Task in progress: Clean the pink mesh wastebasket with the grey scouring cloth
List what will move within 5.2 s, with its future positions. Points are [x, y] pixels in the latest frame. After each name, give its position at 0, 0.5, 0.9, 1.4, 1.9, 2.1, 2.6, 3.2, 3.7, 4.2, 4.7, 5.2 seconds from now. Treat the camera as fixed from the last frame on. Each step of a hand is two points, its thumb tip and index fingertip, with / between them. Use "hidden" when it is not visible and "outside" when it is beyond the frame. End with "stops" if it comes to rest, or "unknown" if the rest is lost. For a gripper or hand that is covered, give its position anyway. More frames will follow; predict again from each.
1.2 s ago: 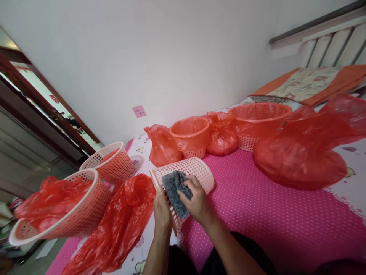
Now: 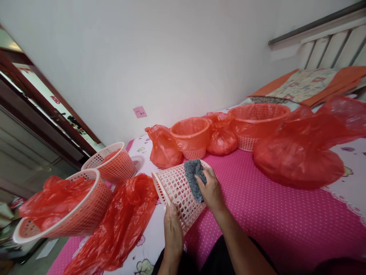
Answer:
pink mesh wastebasket: [181, 194] [182, 193] [182, 193] [180, 196] [188, 185] [190, 186] [184, 195] [185, 197] [183, 201] [185, 200] [190, 199] [189, 199]
grey scouring cloth: [194, 178] [209, 173] [216, 175] [198, 177] [175, 197] [178, 197] [187, 188] [221, 180] [224, 191] [186, 210] [172, 216] [174, 216]
left hand: [171, 201]/[177, 194] [168, 200]/[171, 192] [169, 196]/[181, 192] [169, 201]/[171, 193] [176, 208]/[179, 195] [183, 217]/[185, 203] [181, 220]/[189, 212] [183, 234]/[185, 225] [180, 242]/[186, 233] [182, 247]/[186, 235] [188, 247]/[195, 240] [190, 244]/[195, 241]
right hand: [197, 175]/[198, 175] [216, 174]/[212, 171] [221, 175]/[218, 171] [204, 174]/[201, 166] [179, 197]/[175, 186] [184, 195]/[176, 186] [192, 185]/[188, 179] [225, 180]/[224, 175] [227, 188]/[230, 180] [193, 203]/[189, 193] [182, 213]/[172, 201] [186, 214]/[175, 201]

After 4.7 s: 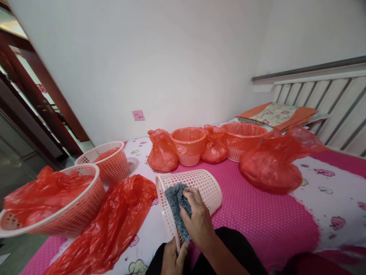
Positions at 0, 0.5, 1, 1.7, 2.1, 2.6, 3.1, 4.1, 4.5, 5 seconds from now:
pink mesh wastebasket: [189, 197] [188, 197] [184, 202] [185, 201] [184, 201] [192, 198] [197, 196] [193, 201] [191, 203] [194, 203]
grey scouring cloth: [178, 206] [180, 206] [196, 193] [223, 193] [222, 198] [225, 197] [186, 204] [197, 197] [219, 192] [234, 198]
left hand: [187, 239]/[192, 235] [189, 237]/[192, 237] [192, 237]/[194, 231] [191, 236]/[193, 230] [193, 234]/[183, 218] [193, 215]/[193, 210] [192, 223]/[198, 221] [198, 230]/[201, 225] [200, 237]/[202, 232] [195, 239]/[199, 229]
right hand: [186, 205]/[179, 193] [189, 206]/[181, 193] [202, 191]/[199, 182] [226, 189]/[225, 187] [225, 193]/[225, 191] [227, 192]/[228, 188] [187, 216]/[187, 198] [203, 199]/[199, 191] [221, 193]/[220, 186] [234, 194]/[235, 193]

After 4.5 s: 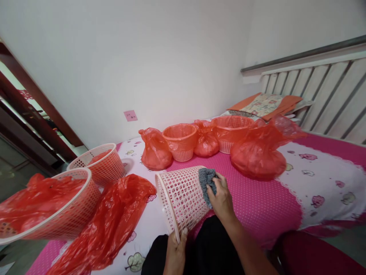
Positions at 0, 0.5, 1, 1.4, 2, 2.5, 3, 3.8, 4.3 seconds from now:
grey scouring cloth: [207, 184] [223, 188] [217, 191] [197, 195] [172, 202] [180, 194] [210, 185] [216, 189] [176, 205]
left hand: [189, 227]/[193, 223] [185, 229]/[189, 220] [180, 211]/[182, 205] [180, 217]/[184, 213] [183, 223]/[186, 221] [183, 223]/[187, 217] [183, 224]/[186, 216] [176, 208]/[179, 201] [179, 217]/[182, 209]
right hand: [209, 184]/[208, 179] [222, 185]/[224, 184] [220, 189]/[218, 186] [203, 192]/[200, 184] [178, 214]/[170, 201] [188, 203]/[179, 192] [213, 191]/[210, 185] [218, 194]/[216, 188] [184, 214]/[176, 201]

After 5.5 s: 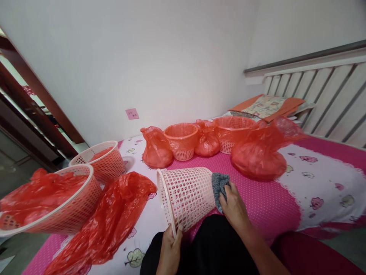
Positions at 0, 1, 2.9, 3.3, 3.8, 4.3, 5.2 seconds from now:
pink mesh wastebasket: [185, 197] [188, 194] [187, 194] [181, 195] [187, 190] [182, 197] [184, 196]
grey scouring cloth: [219, 189] [176, 208] [227, 230] [218, 208] [177, 198] [191, 179] [226, 197]
left hand: [184, 224]/[186, 218] [187, 237]/[191, 232] [182, 204]/[181, 214] [183, 212]/[190, 208] [188, 222]/[192, 220] [187, 222]/[193, 216] [191, 226]/[194, 219]
right hand: [222, 192]/[219, 187] [183, 217]/[174, 203] [231, 237]/[228, 224] [220, 202]/[214, 192] [184, 213]/[176, 199] [197, 186]/[192, 180] [227, 197]/[225, 198]

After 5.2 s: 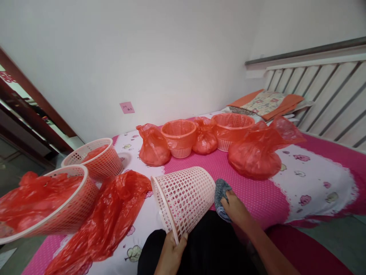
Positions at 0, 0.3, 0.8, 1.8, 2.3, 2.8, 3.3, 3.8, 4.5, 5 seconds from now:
pink mesh wastebasket: [182, 199] [182, 200] [182, 201] [182, 204] [183, 204] [184, 200] [180, 206] [182, 208] [183, 203] [184, 199]
grey scouring cloth: [222, 197] [225, 204] [171, 203] [215, 182] [226, 199] [168, 198] [174, 178] [196, 169] [207, 176] [216, 188]
right hand: [223, 196]/[221, 198] [227, 202]/[225, 205] [180, 217]/[172, 205] [217, 185]/[216, 184] [228, 200]/[227, 202] [178, 213]/[169, 200] [181, 187]/[177, 183] [201, 173]/[199, 173] [211, 177]/[210, 176] [221, 190]/[216, 189]

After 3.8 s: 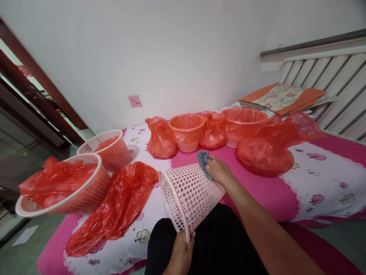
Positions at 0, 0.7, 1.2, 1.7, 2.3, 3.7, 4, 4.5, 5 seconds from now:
pink mesh wastebasket: [189, 197] [192, 192] [192, 189] [192, 190] [192, 192] [181, 201] [180, 203] stops
grey scouring cloth: [204, 162] [215, 169] [224, 181] [182, 187] [210, 166] [242, 190] [208, 185] [192, 171] [209, 160]
left hand: [197, 232]/[199, 221] [181, 183]/[180, 179] [182, 191]/[181, 186] unknown
right hand: [209, 165]/[206, 165] [219, 170]/[217, 170] [228, 183]/[224, 181] [187, 204]/[181, 192] [216, 171]/[211, 169] [252, 187]/[242, 185] [212, 206]/[207, 188] [195, 184]/[192, 173] [208, 161]/[206, 166]

